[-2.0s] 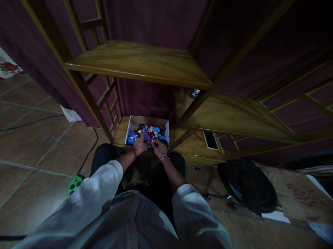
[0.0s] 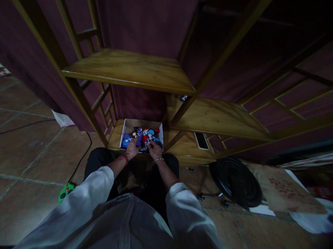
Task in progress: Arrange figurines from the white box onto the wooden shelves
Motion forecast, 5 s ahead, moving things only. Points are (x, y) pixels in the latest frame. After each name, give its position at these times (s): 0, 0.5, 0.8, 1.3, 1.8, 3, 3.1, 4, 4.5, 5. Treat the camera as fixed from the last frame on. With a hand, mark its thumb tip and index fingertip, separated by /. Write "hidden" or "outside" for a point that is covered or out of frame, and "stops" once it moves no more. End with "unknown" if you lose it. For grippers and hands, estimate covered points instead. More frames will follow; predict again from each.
left hand: (139, 146)/(139, 136) (137, 146)/(138, 138) (136, 145)/(138, 138) (138, 146)/(141, 141) (136, 143)/(139, 139) (132, 138)/(134, 133) (132, 138)/(134, 132) (136, 140)/(137, 133) (139, 143)/(141, 139) (141, 141)/(142, 141)

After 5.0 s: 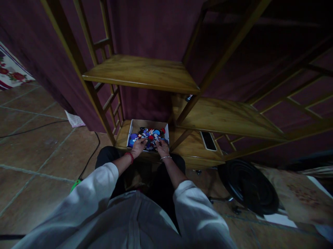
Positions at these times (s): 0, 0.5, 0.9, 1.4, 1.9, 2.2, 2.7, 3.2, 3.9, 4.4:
pink-haired figurine with black round base: (151, 141) (153, 141) (153, 138) (153, 137) (156, 132) (157, 132) (158, 132) (158, 132) (162, 128) (159, 126)
left hand: (147, 141)/(148, 140) (149, 142)/(151, 142) (150, 140)/(152, 139) (152, 137)/(151, 137) (151, 135)/(151, 131) (150, 134)/(151, 130) (151, 135)/(153, 129) (152, 133)/(154, 130) (155, 131)/(156, 125) (152, 131)/(153, 120)
right hand: (156, 141)/(156, 139) (155, 141)/(156, 139) (155, 139)/(156, 136) (156, 137)/(157, 134) (156, 134)/(158, 130) (157, 134)/(159, 129) (157, 135)/(158, 130) (158, 135)/(159, 131) (161, 131)/(163, 126) (160, 129)/(161, 122)

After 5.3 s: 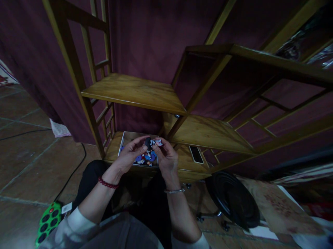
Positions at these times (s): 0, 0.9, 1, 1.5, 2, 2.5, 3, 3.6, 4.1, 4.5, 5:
pink-haired figurine with black round base: (155, 142) (155, 145) (155, 145) (155, 146) (157, 146) (158, 147) (163, 152) (174, 155) (186, 158) (194, 158) (205, 152)
left hand: (148, 148)/(150, 137) (150, 147)/(151, 141) (150, 147)/(151, 142) (150, 149)/(152, 143) (152, 149)/(154, 144) (155, 150)/(156, 146) (158, 153)/(160, 152) (168, 155)/(171, 157) (182, 158)/(183, 160) (191, 158)/(192, 159) (204, 152)/(204, 152)
right hand: (154, 146)/(155, 140) (155, 148)/(154, 142) (155, 149)/(154, 143) (155, 149)/(153, 143) (156, 148)/(154, 143) (158, 150)/(155, 144) (163, 154)/(159, 148) (174, 157)/(170, 150) (187, 160)/(182, 154) (195, 159)/(190, 153) (206, 153)/(201, 148)

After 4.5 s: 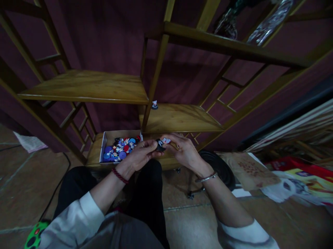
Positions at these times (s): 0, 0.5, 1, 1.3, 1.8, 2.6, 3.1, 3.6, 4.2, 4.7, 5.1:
pink-haired figurine with black round base: (163, 143) (173, 135) (179, 129) (179, 127) (180, 122) (180, 120) (180, 118) (180, 114) (176, 108) (169, 106) (168, 105)
left hand: (159, 144)/(162, 145) (170, 136)/(172, 136) (178, 131)/(181, 130) (177, 130)/(181, 127) (179, 125)/(183, 125) (180, 123)/(181, 123) (180, 120)/(182, 118) (179, 117)/(181, 116) (172, 117)/(175, 111) (172, 117)/(170, 110) (171, 116)/(171, 112)
right hand: (164, 144)/(158, 139) (173, 137)/(169, 133) (179, 131)/(177, 125) (179, 130)/(176, 122) (180, 125)/(178, 120) (178, 122)/(178, 119) (180, 121)/(178, 115) (178, 120)/(177, 114) (175, 112)/(174, 108) (169, 110)/(168, 106) (167, 110)/(167, 106)

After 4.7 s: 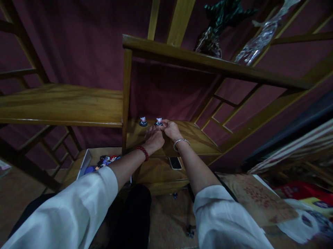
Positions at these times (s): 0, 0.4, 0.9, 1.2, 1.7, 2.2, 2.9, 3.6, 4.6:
left hand: (160, 136)/(158, 128) (159, 135)/(159, 129) (159, 134)/(159, 129) (158, 135)/(158, 127) (159, 134)/(159, 126) (159, 134)/(158, 125) (159, 134)/(156, 125) (159, 135)/(157, 127) (155, 151)/(160, 150)
right hand: (158, 127)/(158, 122) (156, 127)/(157, 122) (156, 126)/(156, 122) (156, 127)/(156, 122) (156, 126)/(156, 122) (156, 126)/(156, 123) (156, 126)/(155, 122) (157, 128)/(159, 121) (160, 146)/(155, 142)

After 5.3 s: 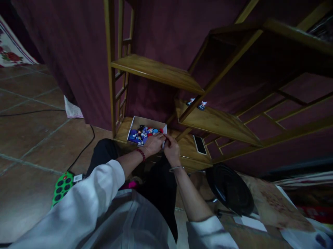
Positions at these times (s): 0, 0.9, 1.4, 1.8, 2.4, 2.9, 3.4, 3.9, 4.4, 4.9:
left hand: (162, 143)/(166, 141) (142, 143)/(143, 141) (143, 141)/(144, 139) (144, 141)/(144, 139) (144, 141)/(145, 137) stops
right hand: (167, 141)/(163, 135) (153, 144)/(150, 141) stops

